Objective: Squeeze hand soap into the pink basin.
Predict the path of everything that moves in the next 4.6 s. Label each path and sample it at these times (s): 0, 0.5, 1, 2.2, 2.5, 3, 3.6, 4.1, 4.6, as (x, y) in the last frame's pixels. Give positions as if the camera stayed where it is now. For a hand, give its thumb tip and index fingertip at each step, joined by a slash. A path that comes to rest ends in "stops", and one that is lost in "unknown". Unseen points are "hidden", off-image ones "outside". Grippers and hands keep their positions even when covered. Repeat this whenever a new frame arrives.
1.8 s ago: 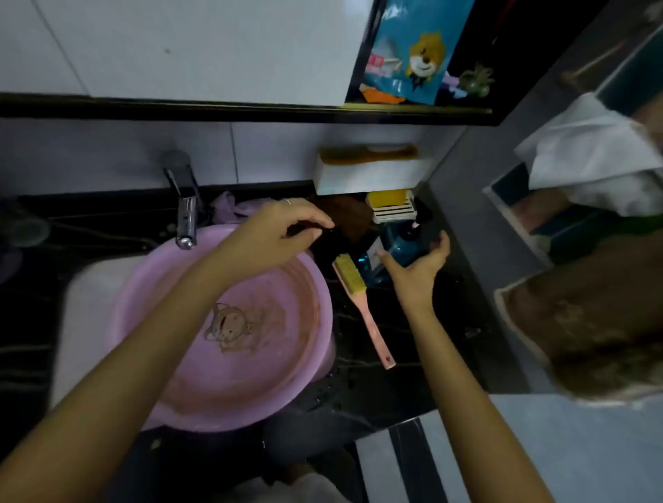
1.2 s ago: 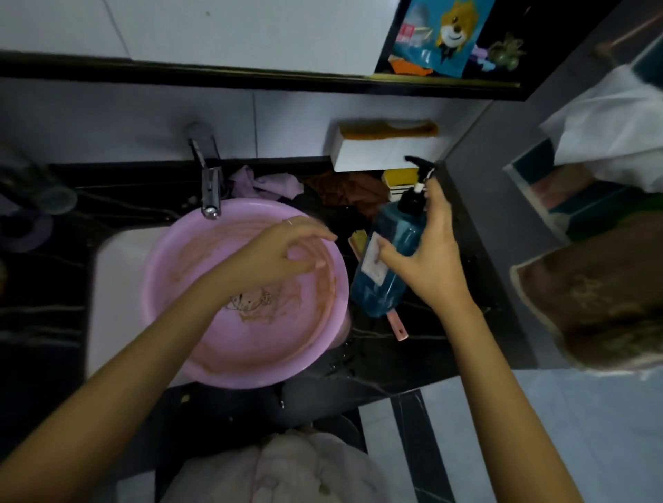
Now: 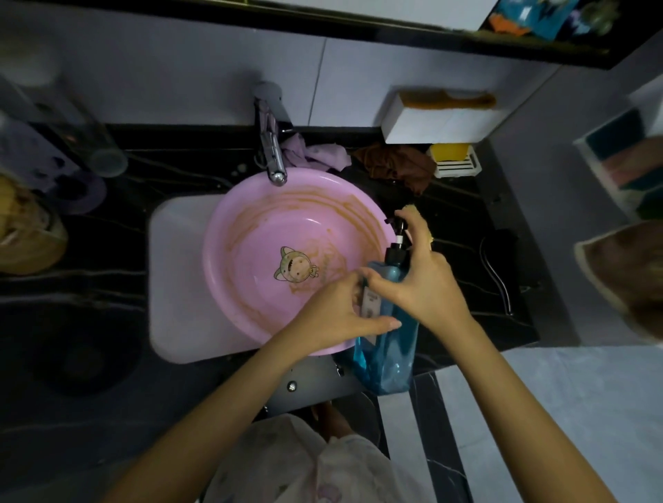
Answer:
pink plastic basin: (298, 261) (298, 261) (301, 259) (282, 252) (281, 253) (287, 258) (291, 264) (316, 202) (316, 211)
blue soap pump bottle: (387, 319) (405, 334) (410, 369) (393, 406) (399, 385) (397, 347) (440, 327) (477, 287) (429, 270)
left hand: (396, 322)/(388, 284) (381, 302)/(364, 274) (222, 266)/(190, 224) (213, 249)/(197, 208) (210, 249)/(196, 209) (230, 261)/(185, 229) (291, 345)/(296, 335) (221, 159)/(231, 185) (221, 183)/(235, 214)
right hand: (367, 269)/(397, 208) (386, 275)/(398, 227) (376, 304)/(387, 270) (346, 342)/(344, 322) (352, 329)/(345, 306) (381, 286)/(379, 256) (431, 265)/(439, 225) (491, 219)/(500, 164) (422, 187)/(429, 151)

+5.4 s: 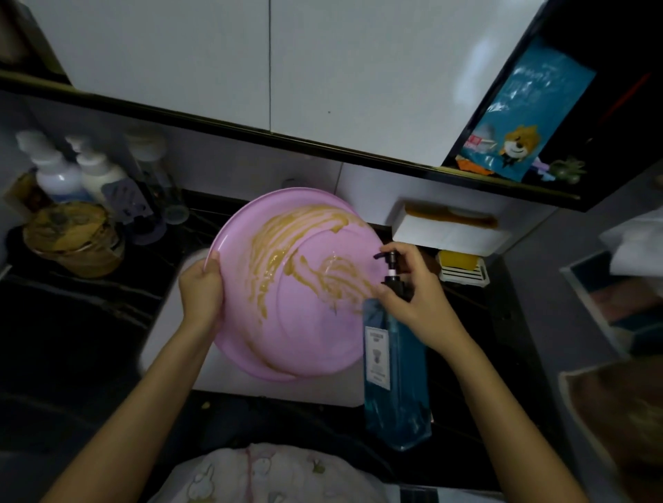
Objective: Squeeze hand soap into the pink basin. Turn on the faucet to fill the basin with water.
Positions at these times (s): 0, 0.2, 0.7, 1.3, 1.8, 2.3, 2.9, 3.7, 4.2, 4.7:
pink plastic basin: (298, 284) (294, 287) (305, 295) (310, 313) (284, 337) (270, 316) (271, 325) (269, 322) (270, 323) (269, 317)
blue soap pump bottle: (396, 361) (427, 327) (467, 296) (473, 299) stops
pink scrub brush with yellow bristles: (382, 334) (382, 334) (382, 334) (417, 368) (407, 353) (368, 338) (361, 311) (352, 303) (356, 312) (361, 327)
left hand: (213, 251)/(218, 271) (212, 253)/(221, 277) (249, 258)/(255, 275) (278, 281)/(266, 285) (287, 345)/(274, 344) (244, 405)/(250, 383) (290, 228)/(287, 197) (290, 203)/(275, 190) (298, 195)/(295, 196) (251, 244)/(253, 229)
right hand: (374, 287)/(379, 252) (426, 276)/(476, 236) (456, 277)/(531, 260) (411, 372)/(421, 360) (384, 323)/(381, 340) (346, 336)/(349, 328) (353, 327)/(371, 319) (349, 322)/(360, 316) (355, 333)/(365, 325) (358, 338)/(374, 331)

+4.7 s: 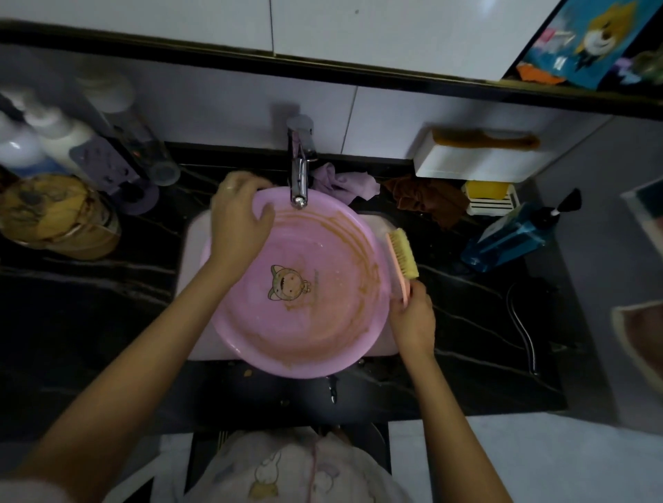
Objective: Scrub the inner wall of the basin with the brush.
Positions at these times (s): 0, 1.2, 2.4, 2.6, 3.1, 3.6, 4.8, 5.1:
pink plastic basin: (298, 283) (288, 275) stops
pink scrub brush with yellow bristles: (405, 287) (362, 264) (353, 293) (347, 280) (294, 355) (358, 279) (392, 309) (314, 359)
left hand: (265, 205)/(264, 186) (214, 257)/(212, 209) (214, 261)/(213, 215) (213, 261)/(212, 215) (214, 264)/(211, 215) (215, 262)/(213, 216) (209, 265)/(209, 222) (209, 265)/(210, 221)
right hand: (393, 291)/(407, 280) (360, 260)/(342, 246) (351, 293)/(349, 293) (347, 279)/(342, 268) (278, 339)/(266, 330) (357, 276)/(356, 272) (398, 310)/(380, 297) (311, 356)/(304, 347)

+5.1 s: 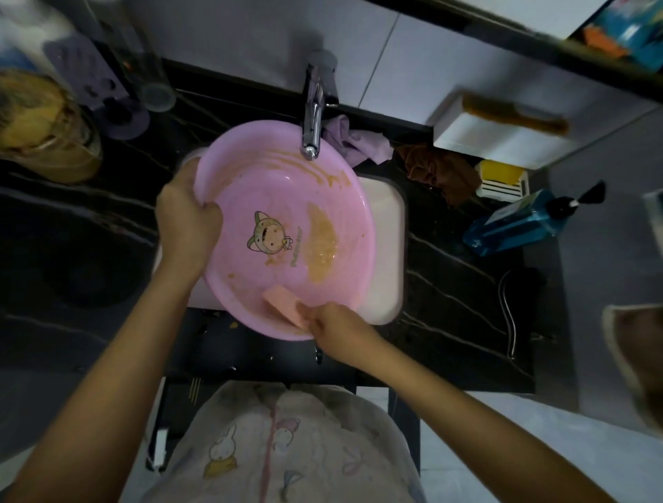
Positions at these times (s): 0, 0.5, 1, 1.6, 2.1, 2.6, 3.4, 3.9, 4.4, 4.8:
pink scrub brush with yellow bristles: (306, 319) (347, 261) (356, 258) (364, 187) (359, 194) (367, 256) (348, 248) (305, 249) (298, 303) (279, 305)
right hand: (303, 316)/(295, 306) (350, 263)/(344, 252) (347, 253)/(340, 247) (360, 189)/(334, 185) (359, 194)/(330, 189) (371, 249)/(363, 248) (354, 248)/(352, 245) (304, 252)/(300, 246) (288, 289)/(288, 301) (268, 290)/(269, 294)

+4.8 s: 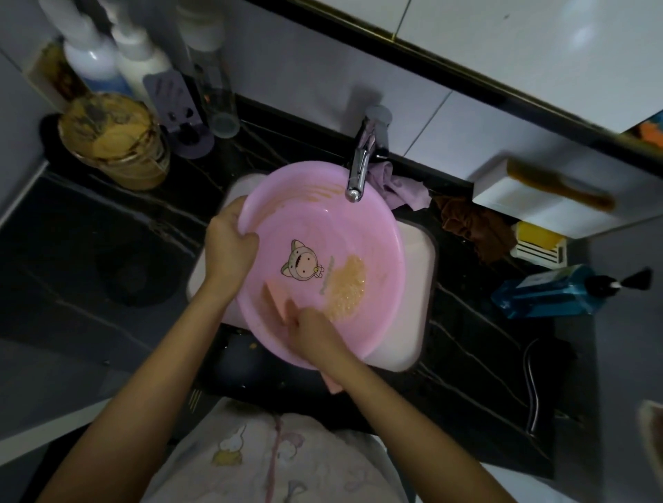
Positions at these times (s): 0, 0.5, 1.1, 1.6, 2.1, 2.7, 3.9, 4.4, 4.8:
pink scrub brush with yellow bristles: (299, 334) (301, 307) (314, 291) (328, 305) (301, 290) (368, 313) (283, 367) (295, 372) (384, 290)
right hand: (292, 318)/(291, 322) (299, 300)/(294, 287) (314, 293)/(308, 271) (337, 310)/(320, 288) (311, 299)/(295, 270) (370, 311)/(368, 315) (277, 344)/(274, 334) (284, 353)/(281, 330) (391, 299)/(387, 277)

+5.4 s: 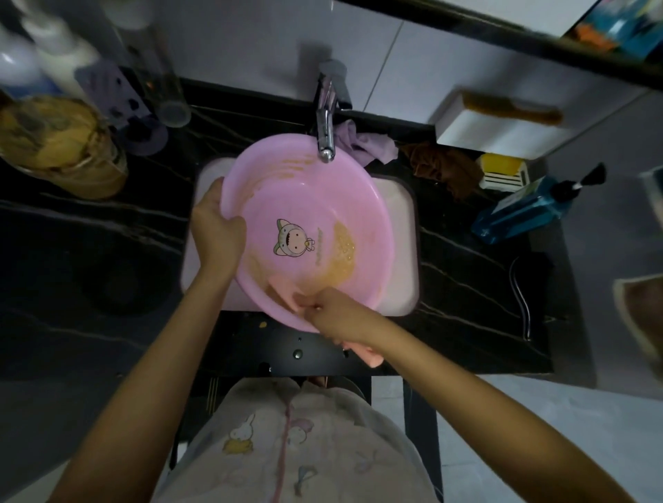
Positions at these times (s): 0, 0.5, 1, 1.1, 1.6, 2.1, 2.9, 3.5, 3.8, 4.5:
pink scrub brush with yellow bristles: (321, 319) (389, 266) (358, 244) (358, 287) (296, 241) (332, 246) (255, 225) (274, 296) (253, 258) (287, 241)
left hand: (237, 217)/(240, 179) (238, 215)/(238, 178) (237, 221)/(238, 183) (237, 223)/(240, 185) (238, 227)/(236, 189) (227, 200)/(242, 187) (239, 198)/(246, 187) (233, 200)/(240, 186) (236, 198)/(242, 186) (240, 204)/(242, 189)
right hand: (305, 307)/(291, 297) (388, 267)/(381, 255) (369, 256)/(364, 242) (362, 290)/(359, 286) (291, 238)/(297, 206) (330, 245)/(339, 217) (256, 221)/(248, 221) (261, 293)/(260, 292) (242, 244)/(238, 252) (279, 237)/(288, 209)

